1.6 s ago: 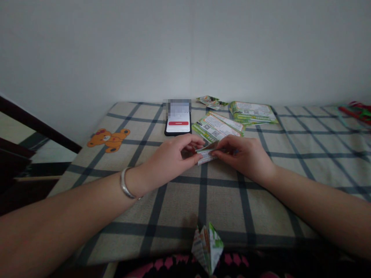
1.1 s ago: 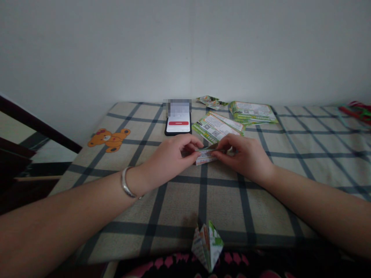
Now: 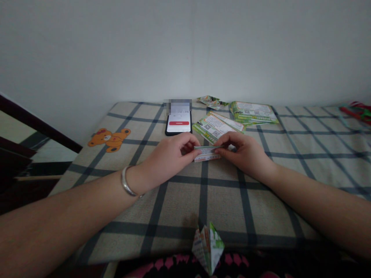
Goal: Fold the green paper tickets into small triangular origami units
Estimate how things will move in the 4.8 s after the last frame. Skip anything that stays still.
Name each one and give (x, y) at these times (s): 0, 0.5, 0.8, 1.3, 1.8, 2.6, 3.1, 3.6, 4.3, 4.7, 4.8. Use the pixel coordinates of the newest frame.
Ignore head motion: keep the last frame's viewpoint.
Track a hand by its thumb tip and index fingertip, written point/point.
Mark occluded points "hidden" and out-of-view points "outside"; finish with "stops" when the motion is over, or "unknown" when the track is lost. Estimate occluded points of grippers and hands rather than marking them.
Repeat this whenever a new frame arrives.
left hand: (199, 153)/(198, 149) (199, 152)/(197, 147) (200, 151)/(196, 148) (198, 147)/(197, 146) (199, 149)/(197, 149) (198, 149)/(197, 149) (196, 149)/(197, 149) (196, 152)/(196, 153) (197, 154)/(196, 150) (198, 157)/(196, 158) (196, 159)/(195, 159)
right hand: (216, 150)/(216, 149) (217, 152)/(217, 146) (216, 153)/(218, 149) (215, 153)/(217, 148) (214, 152)/(218, 151) (213, 152)/(219, 150) (215, 151)/(214, 151) (214, 153)/(214, 152) (213, 153)/(213, 152) (213, 155)/(209, 157) (213, 155)/(208, 158)

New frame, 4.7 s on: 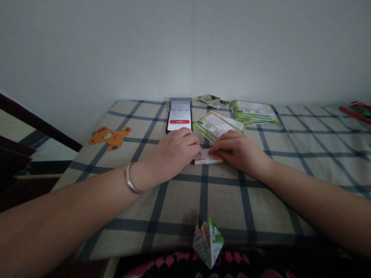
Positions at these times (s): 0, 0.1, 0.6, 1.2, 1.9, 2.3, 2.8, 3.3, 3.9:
left hand: (199, 154)/(197, 155) (197, 156)/(196, 157) (183, 162)/(198, 161) (183, 168)/(199, 163) (182, 172)/(199, 166) (181, 169)/(201, 167) (181, 169)/(200, 168) (183, 170)/(195, 172) (187, 168)/(192, 171)
right hand: (214, 152)/(209, 155) (214, 152)/(209, 155) (217, 152)/(209, 155) (217, 160)/(211, 158) (216, 161)/(211, 158) (216, 163)/(211, 158) (216, 162)/(210, 157) (213, 170)/(201, 165) (211, 171)/(202, 167)

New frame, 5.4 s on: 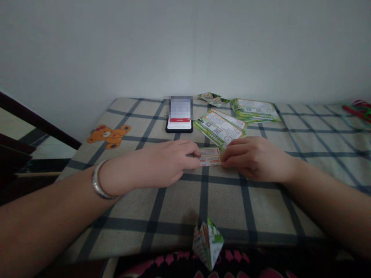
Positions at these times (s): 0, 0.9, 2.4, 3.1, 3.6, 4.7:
folded printed paper ticket: (209, 157) (208, 155) (209, 148) (209, 151) (205, 149) (208, 156)
left hand: (184, 164)/(197, 170) (198, 164)/(203, 155) (200, 157)/(212, 141) (195, 150)/(204, 143) (193, 147)/(194, 139) (199, 158)/(205, 155)
right hand: (230, 166)/(226, 171) (222, 160)/(223, 158) (229, 148)/(223, 148) (226, 149)/(220, 151) (218, 159)/(210, 153) (224, 164)/(214, 168)

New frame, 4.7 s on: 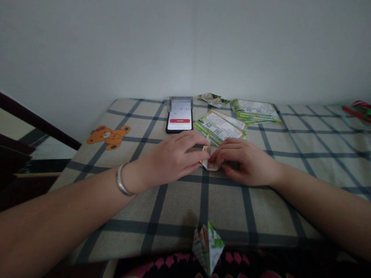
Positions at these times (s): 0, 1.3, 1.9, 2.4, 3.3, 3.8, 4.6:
left hand: (199, 161)/(206, 157) (203, 162)/(205, 164) (202, 167)/(206, 166) (202, 170)/(210, 167) (202, 169)/(209, 169) (199, 170)/(209, 168) (199, 169)/(213, 164)
right hand: (225, 166)/(214, 170) (214, 156)/(214, 157) (215, 157)/(216, 156) (220, 164)/(215, 162) (220, 164)/(221, 164) (221, 161)/(215, 159) (223, 159)/(215, 158)

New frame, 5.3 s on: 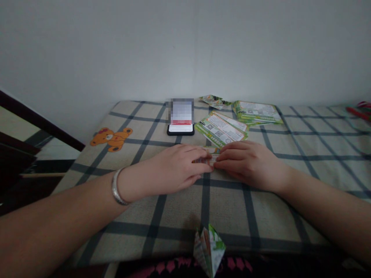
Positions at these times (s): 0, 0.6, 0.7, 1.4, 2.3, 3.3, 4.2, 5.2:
left hand: (199, 175)/(211, 170) (201, 176)/(212, 170) (201, 176)/(212, 170) (202, 176)/(210, 172) (196, 175)/(210, 173) (200, 177)/(211, 174) (204, 168)/(200, 165) (197, 158)/(202, 158)
right hand: (222, 171)/(217, 169) (223, 172)/(217, 169) (221, 172)/(219, 170) (223, 174)/(216, 172) (231, 165)/(229, 165) (229, 160)/(226, 157) (218, 171)/(218, 165) (224, 158)/(215, 140)

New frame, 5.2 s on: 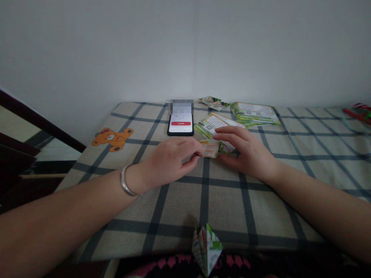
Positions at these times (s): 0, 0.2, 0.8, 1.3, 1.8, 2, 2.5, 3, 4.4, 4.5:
folded printed paper ticket: (213, 149) (214, 152) (212, 155) (210, 154) (210, 153) (212, 154) (213, 155) (212, 155) stops
left hand: (196, 156)/(201, 156) (195, 159)/(201, 159) (193, 157)/(201, 154) (196, 154)/(201, 143) (195, 151)/(203, 139) (198, 160)/(208, 156) (199, 165)/(209, 161) (198, 165)/(208, 161) (199, 171)/(209, 173) (199, 170)/(211, 170)
right hand: (221, 156)/(213, 139) (223, 155)/(215, 142) (223, 156)/(221, 154) (221, 154)/(221, 149) (219, 152)/(218, 144) (220, 152)/(216, 142) (233, 153)/(219, 149) (225, 164)/(218, 161) (216, 158)/(215, 157) (216, 157)/(215, 157)

